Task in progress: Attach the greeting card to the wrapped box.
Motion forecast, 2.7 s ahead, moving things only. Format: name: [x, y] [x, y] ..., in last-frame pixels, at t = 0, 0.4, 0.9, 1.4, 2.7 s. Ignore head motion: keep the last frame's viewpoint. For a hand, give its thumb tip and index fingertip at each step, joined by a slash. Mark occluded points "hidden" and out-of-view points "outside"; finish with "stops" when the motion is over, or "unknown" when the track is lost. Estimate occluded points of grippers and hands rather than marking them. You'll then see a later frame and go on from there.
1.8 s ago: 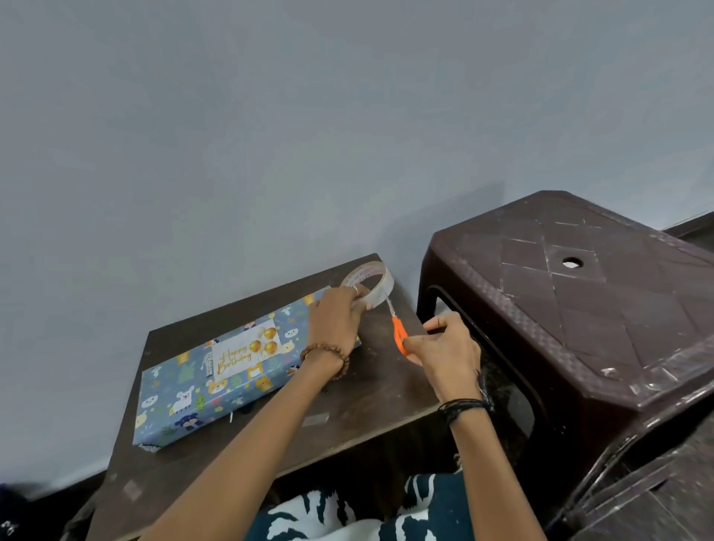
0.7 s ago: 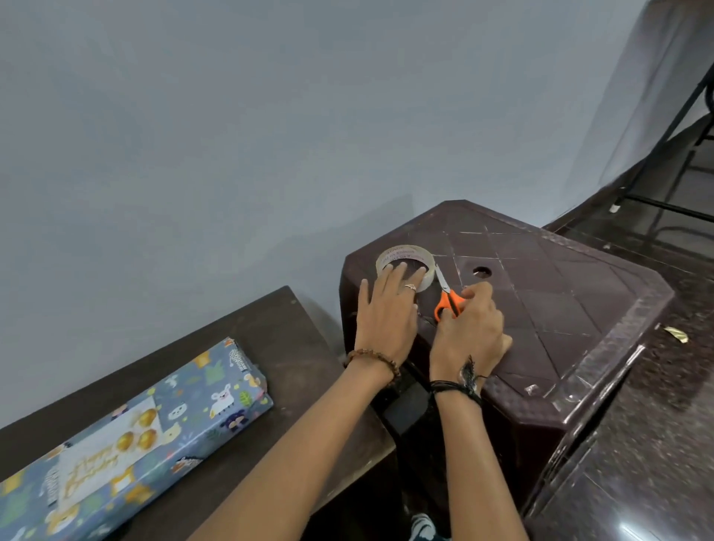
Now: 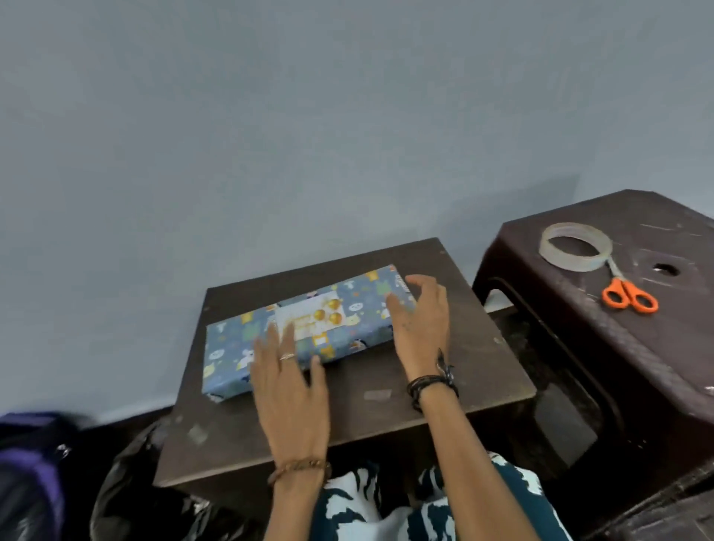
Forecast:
blue wrapped gift box with birthday card: [307, 327] [316, 326] [330, 288] stops
left hand: [315, 356]/[288, 321] [256, 354]/[204, 367] [277, 303]/[224, 313] [339, 361]/[333, 342] [384, 387]/[363, 371]
right hand: [393, 292]/[405, 275] [391, 292]/[406, 285] [410, 279]/[428, 255] [396, 311]/[386, 309] [419, 396]/[396, 370]

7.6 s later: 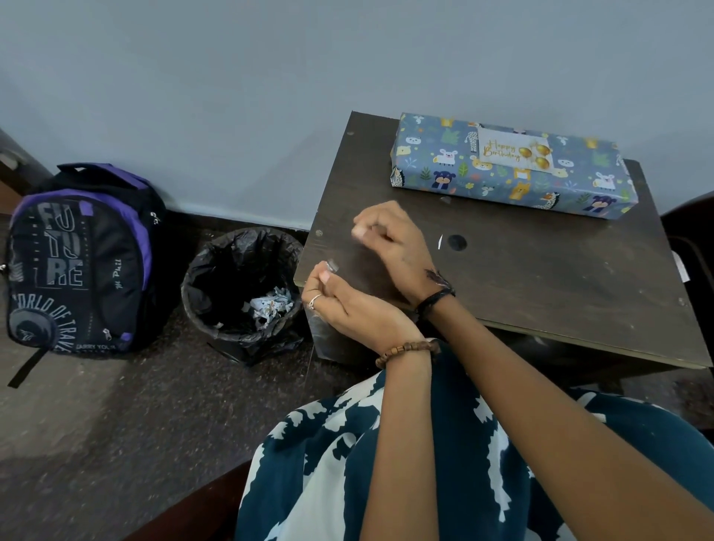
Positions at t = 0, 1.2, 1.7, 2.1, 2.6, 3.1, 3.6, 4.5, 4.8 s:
scrap of clear tape: [331, 267] hidden [371, 232] [380, 233] [388, 231] [411, 228] [416, 226] [457, 234] [455, 234]
left hand: [324, 272]/[329, 261] [367, 234]/[375, 234] [360, 237]/[374, 233] [373, 236]/[386, 235] [378, 233]/[391, 236] [406, 229]/[410, 239] [412, 227]/[416, 235] [445, 234]/[451, 234] [443, 231]/[456, 234]
right hand: [353, 232]/[352, 240] [369, 237]/[370, 229] [463, 213]/[452, 197] [451, 199]/[444, 187] [455, 200]/[444, 199] [449, 196]/[444, 194] [452, 198]/[447, 194] [458, 241]/[482, 220] [453, 239]/[456, 222]

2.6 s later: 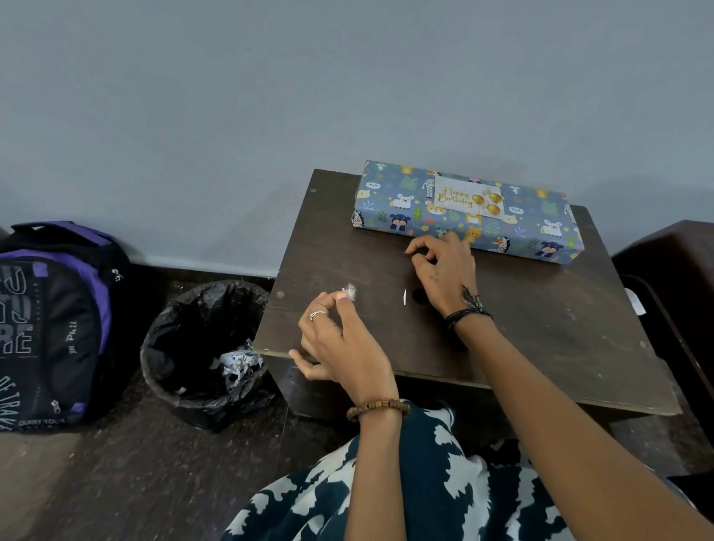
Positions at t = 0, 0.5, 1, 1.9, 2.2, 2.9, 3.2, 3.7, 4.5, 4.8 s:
scrap of clear tape: [349, 291] [373, 285] [377, 284] [419, 291] [416, 291] [427, 289] [427, 286] [361, 287] [247, 291] [194, 284]
left hand: [339, 294]/[352, 296] [368, 287]/[373, 297] [374, 285]/[379, 292] [407, 291]/[413, 291] [404, 289]/[416, 292] [414, 284]/[408, 287] [415, 285]/[430, 289] [398, 280]/[399, 289] [239, 295]/[239, 277] [171, 327]/[142, 310]
right hand: [417, 252]/[407, 251] [411, 248]/[407, 246] [415, 249]/[410, 246] [421, 297]/[442, 275] [415, 296]/[416, 280] [425, 294]/[466, 276] [424, 289]/[463, 263] [410, 300]/[447, 264] [252, 291]/[252, 283] [191, 275]/[187, 251]

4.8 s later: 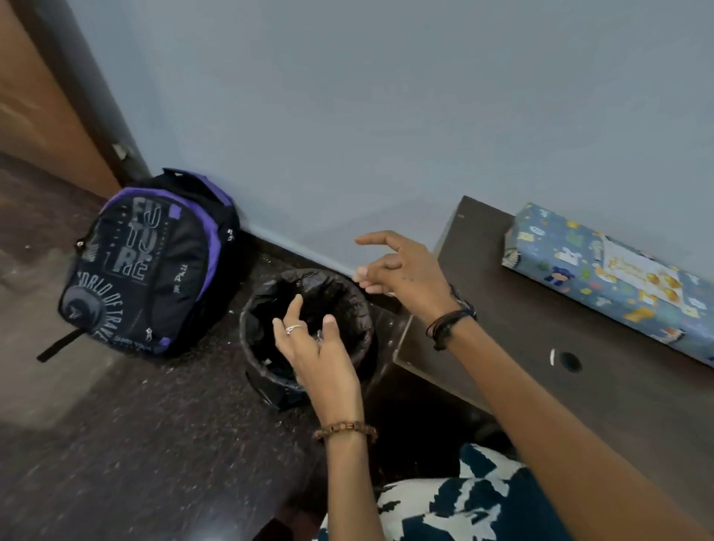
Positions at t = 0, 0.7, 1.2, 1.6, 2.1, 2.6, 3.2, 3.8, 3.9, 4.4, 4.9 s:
blue wrapped gift box with birthday card: [625, 281] [625, 281] [625, 281] [625, 281] [625, 281] [625, 281] [625, 281] [625, 281] [598, 276] [594, 292] [643, 335]
scrap of clear tape: [356, 277] [326, 296] [316, 312] [320, 304] hidden hidden hidden hidden hidden hidden hidden
left hand: [327, 310]/[304, 286] [342, 336]/[296, 324] [335, 306]/[345, 304] [346, 304]/[351, 302] [324, 365]/[314, 363] [329, 365]/[311, 369] [427, 278]/[439, 277] [653, 321]/[628, 290] [603, 273]/[576, 252] [547, 269]/[513, 249] [610, 314]/[614, 260]
right hand: [358, 268]/[358, 244] [336, 293]/[324, 287] [310, 308]/[321, 303] [323, 294]/[324, 292] [323, 303]/[324, 302] [327, 294]/[328, 295] [434, 249]/[411, 248] outside outside outside outside

